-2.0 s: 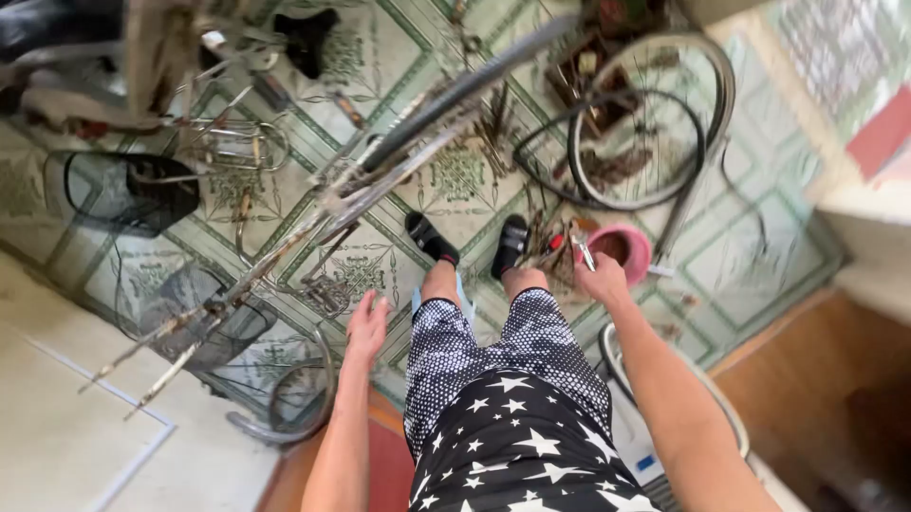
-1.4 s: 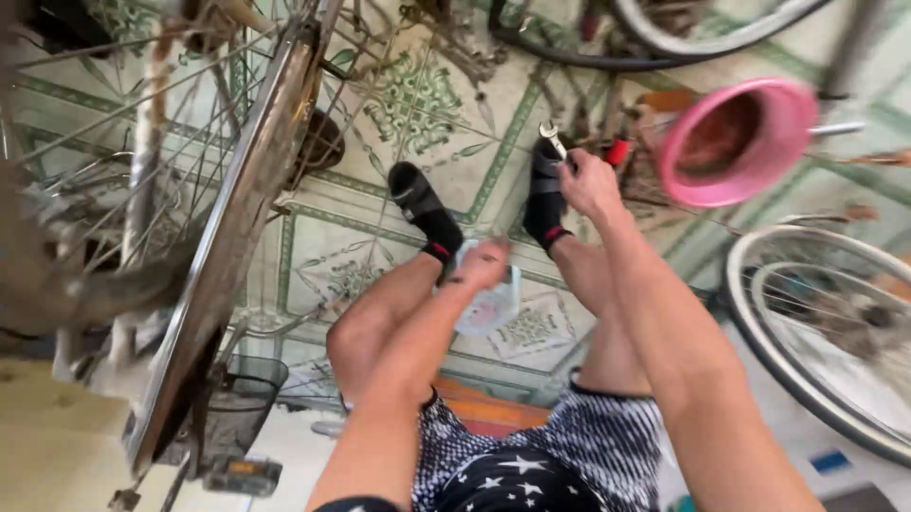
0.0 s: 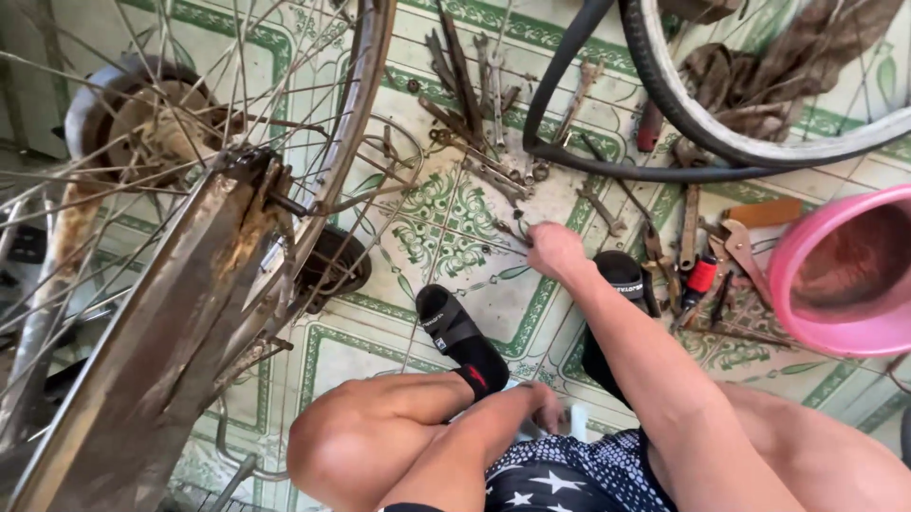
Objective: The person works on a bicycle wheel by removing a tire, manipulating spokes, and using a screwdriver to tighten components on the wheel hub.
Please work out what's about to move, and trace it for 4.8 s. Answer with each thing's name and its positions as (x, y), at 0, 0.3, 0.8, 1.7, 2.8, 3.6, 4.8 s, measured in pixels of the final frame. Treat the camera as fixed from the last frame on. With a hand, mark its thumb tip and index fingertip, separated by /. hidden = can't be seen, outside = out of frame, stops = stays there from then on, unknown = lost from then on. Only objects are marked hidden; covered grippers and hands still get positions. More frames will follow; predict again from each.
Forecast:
silver open-end wrench: (521, 232) (528, 241) (540, 237) (529, 279) (529, 279) (529, 279) hidden
light blue plastic stool: (572, 422) (582, 421) (574, 398) (532, 405) stops
thin metal tire lever: hidden hidden hidden (571, 204) (558, 180) outside (173, 464)
left hand: (562, 454)/(572, 429) (564, 458)/(585, 430) (580, 397)/(591, 364) (347, 365)/(324, 317) (381, 343)/(350, 288) outside (297, 493)/(338, 459)
right hand: (537, 250)/(534, 244) (551, 259)/(550, 255) (557, 244)/(559, 235) (605, 207)/(609, 203) (551, 209)/(560, 212) outside outside/(187, 467)

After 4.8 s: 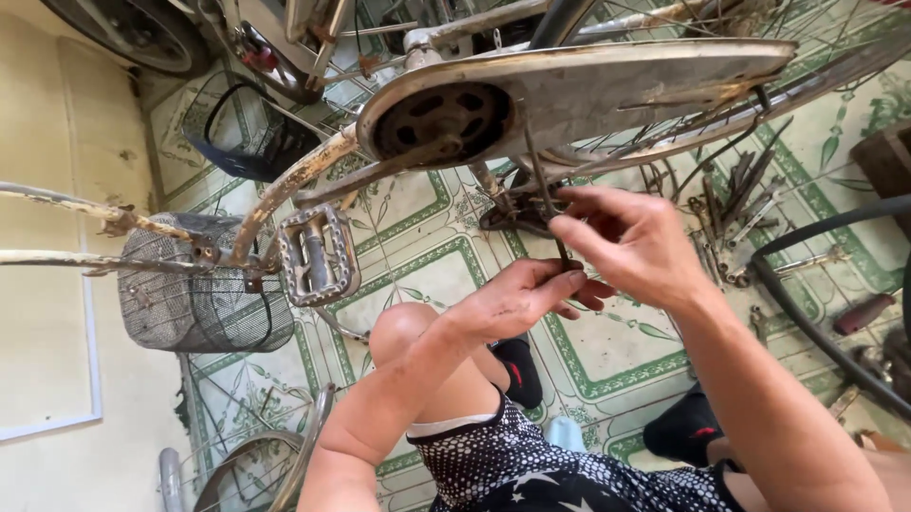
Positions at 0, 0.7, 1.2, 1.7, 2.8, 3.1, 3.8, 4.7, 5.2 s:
thin metal tire lever: (544, 188) (533, 191) (568, 236) (561, 237) (547, 185) (499, 219) (505, 172) (490, 157) (488, 147)
bicycle pedal and crank: (317, 256) (317, 256) (317, 256) (320, 249) (349, 262) (338, 261) stops
left hand: (580, 277)/(603, 287) (404, 305)/(338, 261) (259, 272)/(214, 241) (308, 261)/(277, 235) (357, 264)/(316, 230) (351, 263)/(318, 226) stops
right hand: (564, 228)/(563, 195) (539, 218)/(533, 166) (544, 264)/(525, 214) (536, 239)/(526, 212) (544, 208)/(528, 172) (514, 251)/(490, 214) (509, 205)/(496, 171) (488, 177)/(479, 164) (481, 172)/(475, 161)

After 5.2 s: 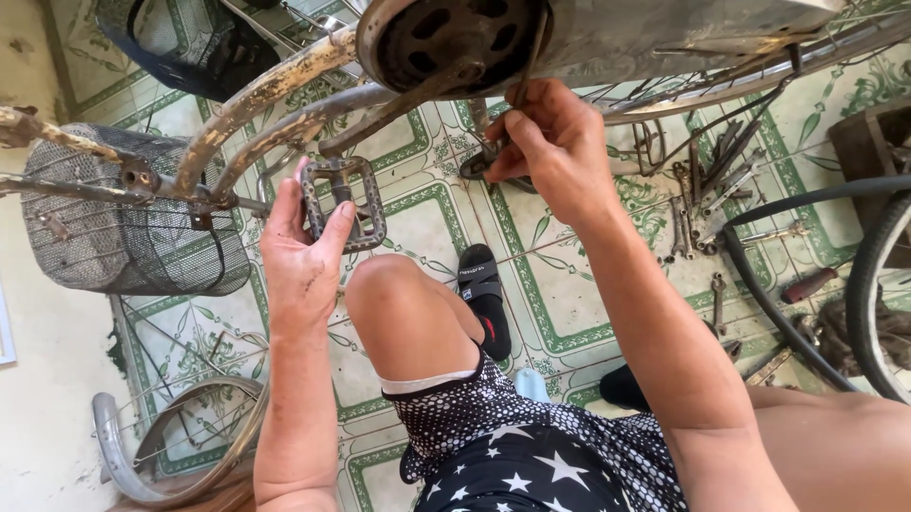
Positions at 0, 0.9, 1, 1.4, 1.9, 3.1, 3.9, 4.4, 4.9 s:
thin metal tire lever: (524, 82) (520, 53) (511, 56) (500, 70) (494, 75) (475, 110) (509, 133) (862, 103) (874, 112)
bicycle pedal and crank: (343, 203) (381, 201) (407, 198) (423, 195) (448, 197) hidden (629, 126) (696, 95) (707, 75)
left hand: (349, 205)/(310, 157) (421, 228)/(381, 173) (434, 228)/(400, 167) (447, 223)/(415, 161) (471, 222)/(447, 167) (605, 193)/(592, 154) (609, 153)/(611, 138) (656, 88)/(667, 95) (622, 68)/(637, 82)
right hand: (514, 112)/(505, 99) (515, 79)/(512, 65) (510, 82)/(509, 66) (497, 100)/(495, 83) (492, 96)/(490, 74) (498, 136)/(500, 124) (532, 171)/(538, 158) (844, 144)/(824, 123) (867, 143)/(845, 129)

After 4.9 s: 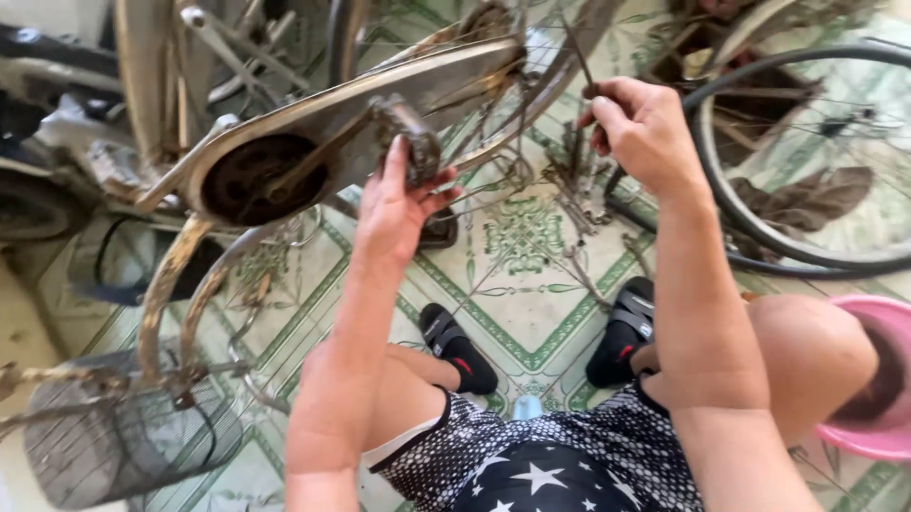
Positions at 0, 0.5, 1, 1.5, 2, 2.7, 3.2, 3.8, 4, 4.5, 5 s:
thin metal tire lever: (588, 78) (607, 65) (585, 94) (568, 108) (573, 100) (585, 103) (594, 103) (585, 112) (606, 97) (578, 125) (577, 111)
bicycle pedal and crank: (407, 139) (545, 133) stops
bicycle wheel with sprocket hub: (484, 28) (484, 28) (477, 29) (467, 44) (473, 37) (483, 44) (490, 41) stops
left hand: (392, 143)/(418, 141) (414, 226)/(403, 207) outside outside outside outside outside outside outside outside outside
right hand: (598, 101)/(582, 97) (615, 79)/(607, 69) (596, 104)/(588, 97) (579, 118)/(571, 113) (581, 110)/(571, 111) (591, 113)/(587, 110) (598, 112)/(595, 107) (590, 121)/(587, 119) (587, 108)/(582, 113) (587, 135)/(577, 136) (585, 119)/(574, 121)

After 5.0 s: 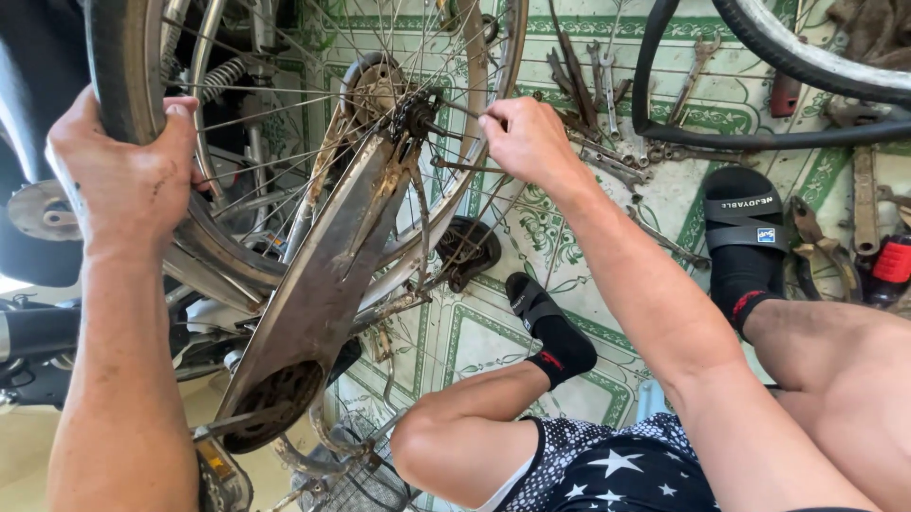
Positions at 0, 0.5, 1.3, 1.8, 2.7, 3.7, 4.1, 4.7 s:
thin metal tire lever: (477, 115) (470, 123) (415, 82) (418, 87) (428, 90) (440, 87) (447, 91) (452, 73)
left hand: (182, 99)/(176, 95) (178, 99)/(172, 94) (178, 89)/(176, 84) (169, 100)/(165, 89) (161, 119)/(134, 93) (161, 56)/(134, 67) (167, 75)/(156, 75) (164, 56)/(143, 88)
right hand: (487, 122)/(486, 122) (474, 133)/(468, 129) (438, 104)/(429, 82) (441, 112)/(430, 101) (448, 105)/(440, 98) (461, 112)/(439, 104) (459, 123)/(434, 109) (462, 123)/(452, 97)

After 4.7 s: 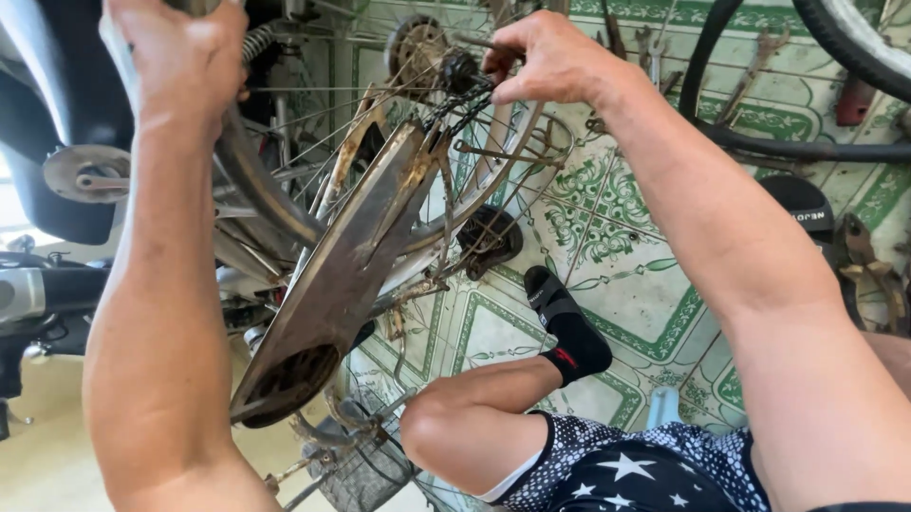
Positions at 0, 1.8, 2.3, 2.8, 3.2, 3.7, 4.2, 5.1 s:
thin metal tire lever: (495, 47) outside hidden hidden hidden hidden outside (648, 203)
bicycle wheel with sprocket hub: (420, 57) (271, 4) (369, 181) (374, 95) (358, 74) (428, 104) (464, 102) (463, 111)
left hand: (226, 1)/(204, 30) (313, 82)/(301, 65) (329, 106)/(308, 80) (340, 89)/(312, 60) (347, 62)/(311, 22) unknown
right hand: (500, 99)/(492, 72) outside unknown

